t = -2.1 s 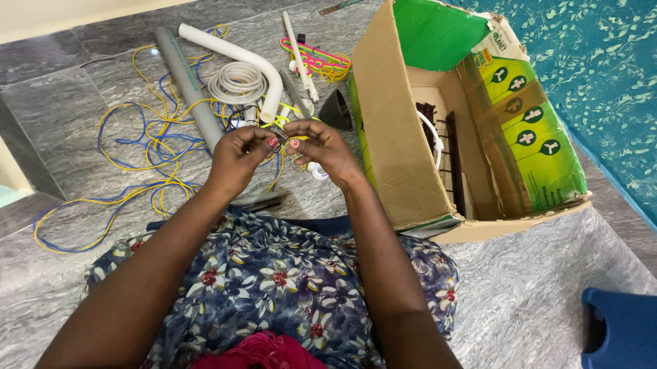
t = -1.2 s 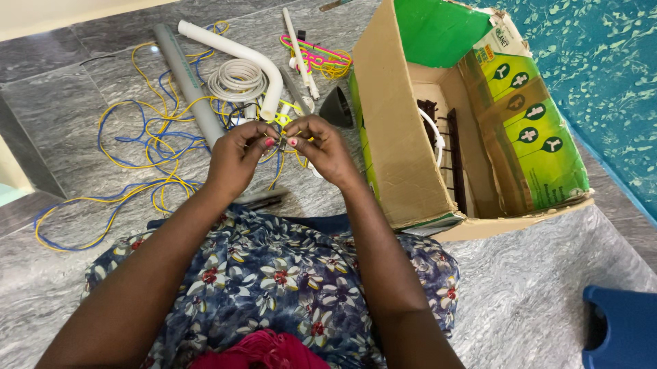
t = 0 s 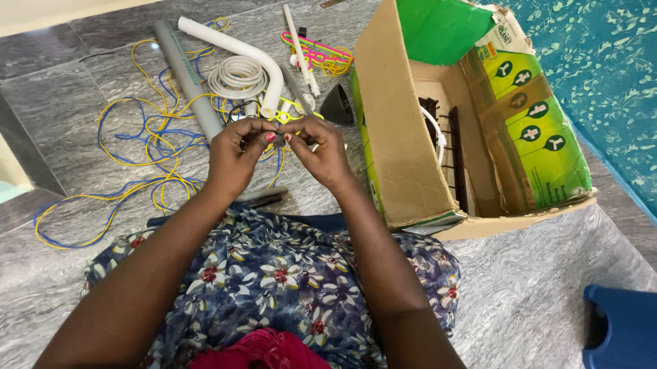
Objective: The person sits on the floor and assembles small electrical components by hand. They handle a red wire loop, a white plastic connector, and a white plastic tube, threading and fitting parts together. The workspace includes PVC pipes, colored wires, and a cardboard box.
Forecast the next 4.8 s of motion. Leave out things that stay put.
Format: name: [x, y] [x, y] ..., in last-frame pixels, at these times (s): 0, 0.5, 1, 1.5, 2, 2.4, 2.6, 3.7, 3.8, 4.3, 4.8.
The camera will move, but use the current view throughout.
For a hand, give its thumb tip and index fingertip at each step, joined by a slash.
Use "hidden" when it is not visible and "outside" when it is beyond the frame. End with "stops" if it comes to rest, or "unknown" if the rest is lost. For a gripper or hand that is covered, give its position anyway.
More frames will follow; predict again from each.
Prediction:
small dark metal piece: [279, 139] [279, 134] [276, 136] [281, 134] [279, 134] [278, 135] [277, 135] [391, 97] hidden hidden hidden
small slim metal piece: hidden hidden hidden hidden hidden hidden hidden hidden hidden [274, 142] [288, 137]
left hand: [268, 137]/[271, 130] [265, 134]/[270, 136] [267, 136]/[274, 138] [269, 139]/[273, 132] [269, 135]/[272, 128] [268, 136]/[273, 134] [266, 134]/[270, 135] [262, 135]/[272, 127] [265, 140]/[275, 128] [268, 139]/[273, 131] [279, 143]/[287, 128]
right hand: [289, 137]/[285, 130] [288, 133]/[285, 125] [284, 138]/[282, 129] [291, 134]/[291, 122] [288, 138]/[288, 128] [285, 142]/[287, 127] [285, 140]/[283, 128] [386, 95]/[392, 85] [416, 102]/[421, 93] [308, 135]/[310, 123] [298, 135]/[300, 128]

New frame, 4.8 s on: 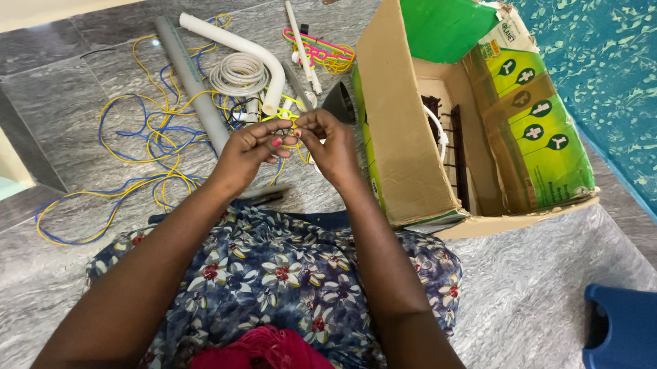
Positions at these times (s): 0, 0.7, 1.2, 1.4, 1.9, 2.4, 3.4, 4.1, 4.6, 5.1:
white plastic spool of thread tape: [324, 164] [324, 164] [324, 164] [324, 164] [324, 164] [324, 164] [296, 127] [296, 119] [308, 108] [320, 108]
small slim metal piece: [288, 134] [286, 142] [287, 137] [291, 133] [398, 89] hidden hidden hidden hidden hidden
short bent wire loop: [279, 133] [276, 142] [277, 138] [278, 136] [269, 142] [266, 146] [259, 136] [260, 137] [236, 128] [236, 120]
left hand: [280, 140]/[288, 125] [281, 150]/[281, 139] [284, 151]/[289, 131] [284, 151]/[288, 130] [275, 152]/[280, 137] [278, 154]/[279, 143] [275, 149]/[274, 120] [277, 139]/[279, 136] [228, 118]/[228, 115] [225, 108]/[231, 105]
right hand: [299, 132]/[301, 125] [290, 140]/[292, 134] [297, 134]/[297, 124] [299, 133]/[299, 126] [406, 96]/[410, 94] [348, 120]/[350, 114] [309, 132]/[314, 120] [301, 129]/[307, 105] [316, 119]/[323, 97] [324, 114]/[329, 99]

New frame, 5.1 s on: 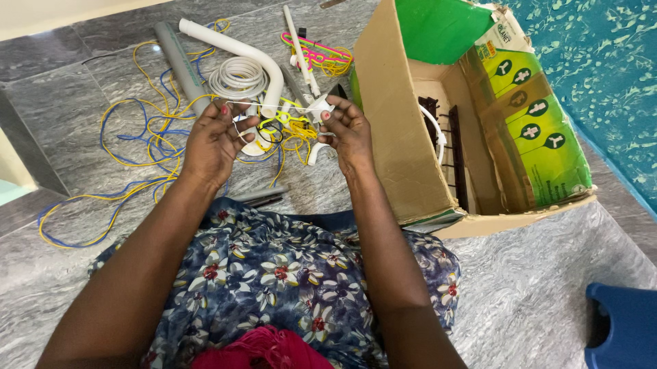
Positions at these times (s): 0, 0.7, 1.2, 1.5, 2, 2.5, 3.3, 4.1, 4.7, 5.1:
white plastic spool of thread tape: [319, 109] [305, 127] [335, 99] [313, 102] [297, 111] [293, 122] [338, 105] [349, 94] [276, 124] [260, 125]
short bent wire loop: [236, 121] [185, 111] [219, 129] [252, 133] [250, 137] hidden hidden hidden hidden hidden
left hand: [226, 109]/[231, 106] [155, 85]/[164, 92] [219, 104]/[223, 116] [271, 142]/[265, 126] [269, 139]/[266, 127] [258, 126]/[266, 133] [252, 148]/[259, 155] [237, 162]/[229, 136] [280, 144]/[270, 106] [266, 143]/[257, 105]
right hand: [323, 115]/[328, 100] [313, 130]/[311, 107] [338, 108]/[349, 91] [314, 117]/[327, 91] [303, 128]/[313, 99] [300, 134]/[302, 106] [338, 115]/[349, 95] [357, 103]/[365, 93] [291, 130]/[295, 118] [280, 140]/[274, 143]

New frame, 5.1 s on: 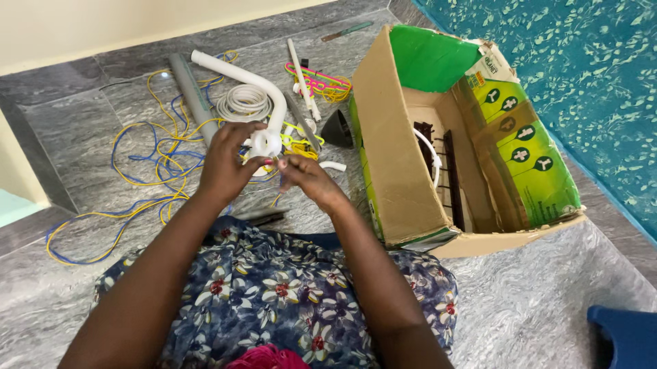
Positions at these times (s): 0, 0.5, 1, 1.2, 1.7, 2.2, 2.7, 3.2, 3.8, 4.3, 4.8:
white plastic spool of thread tape: [266, 145] [254, 127] [255, 138] [248, 126] [266, 144] [264, 136] [248, 127] [268, 147] [247, 123] [274, 141] [276, 145]
left hand: [270, 162]/[263, 126] [257, 147]/[249, 116] [251, 156]/[252, 121] [243, 142]/[241, 116] [271, 161]/[260, 126] [265, 156]/[259, 126] [252, 142]/[239, 112] [264, 163]/[270, 129] [245, 134]/[241, 110] [268, 148]/[267, 129] [262, 144]/[273, 149]
right hand: [283, 158]/[278, 161] [335, 132]/[328, 142] [380, 124]/[369, 132] [356, 136]/[363, 130] [282, 163]/[277, 171] [344, 129]/[337, 141] [344, 131]/[339, 141] [381, 123]/[372, 131] [357, 135]/[366, 125] [290, 157]/[286, 149] [296, 155]/[293, 155]

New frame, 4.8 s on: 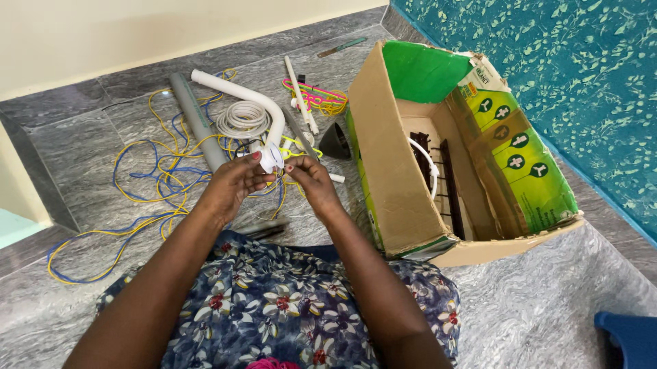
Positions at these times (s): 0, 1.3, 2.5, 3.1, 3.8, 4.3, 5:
white plastic spool of thread tape: [270, 158] [265, 161] [236, 134] [263, 152] [250, 145] [260, 151] [270, 159]
left hand: [255, 157]/[267, 162] [257, 178]/[263, 146] [231, 149]/[226, 121] [265, 171]/[255, 136] [257, 160]/[242, 129] [259, 166]/[255, 138] [269, 175]/[263, 146]
right hand: [290, 167]/[286, 167] [301, 162]/[295, 165] [357, 142]/[353, 151] [270, 182]/[266, 173] [329, 152]/[327, 156] [366, 135]/[360, 143] [270, 189]/[278, 157]

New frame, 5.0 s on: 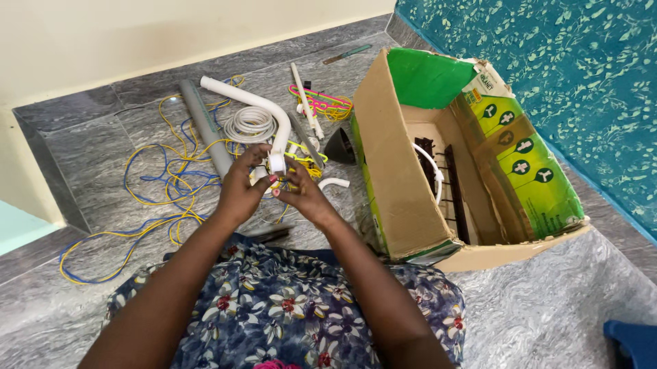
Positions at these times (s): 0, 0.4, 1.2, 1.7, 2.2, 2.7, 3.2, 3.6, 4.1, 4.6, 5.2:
white plastic spool of thread tape: [276, 163] [266, 163] [253, 161] [259, 148] [277, 161] [279, 174] [257, 155] [261, 155] [211, 132] [240, 143] [269, 159]
left hand: [275, 179]/[269, 150] [261, 177]/[265, 148] [239, 172]/[252, 147] [258, 166]/[252, 135] [274, 179]/[269, 145] [266, 184]/[282, 162] [251, 164]/[253, 147] [249, 162]/[257, 163] [197, 139]/[206, 141] [231, 150]/[233, 149] [265, 167]/[260, 160]
right hand: [275, 193]/[284, 161] [304, 168]/[303, 174] [352, 152]/[348, 154] [359, 157]/[361, 161] [277, 194]/[277, 168] [336, 150]/[330, 160] [346, 149]/[339, 157] [355, 144]/[347, 153] [350, 151]/[345, 161] [331, 179]/[336, 158] [284, 184]/[278, 192]

